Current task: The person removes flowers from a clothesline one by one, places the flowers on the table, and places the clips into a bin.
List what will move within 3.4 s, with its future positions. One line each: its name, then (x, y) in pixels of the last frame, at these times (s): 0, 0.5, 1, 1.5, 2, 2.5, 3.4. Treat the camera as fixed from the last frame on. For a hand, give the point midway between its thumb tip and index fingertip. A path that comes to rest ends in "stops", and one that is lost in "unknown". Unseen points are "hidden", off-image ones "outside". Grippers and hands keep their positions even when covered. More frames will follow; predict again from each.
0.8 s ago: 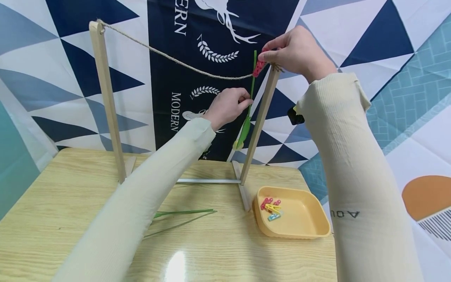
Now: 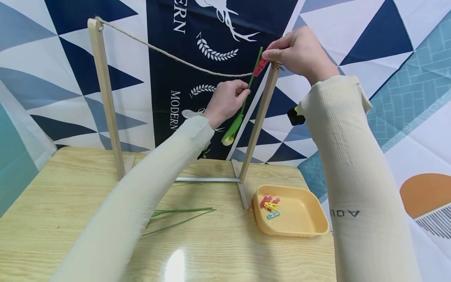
yellow tulip with green stem and leaf: (243, 110) (224, 118) (198, 134) (174, 146) (171, 150) (152, 160) (156, 197)
red clothespin: (261, 66) (277, 45) (312, 91) (289, 179) (280, 199) (287, 205) (287, 210)
left hand: (257, 92) (242, 103) (215, 117) (191, 128) (191, 134) (192, 141) (185, 194)
right hand: (273, 52) (292, 34) (329, 88) (301, 173) (292, 197) (299, 206) (298, 211)

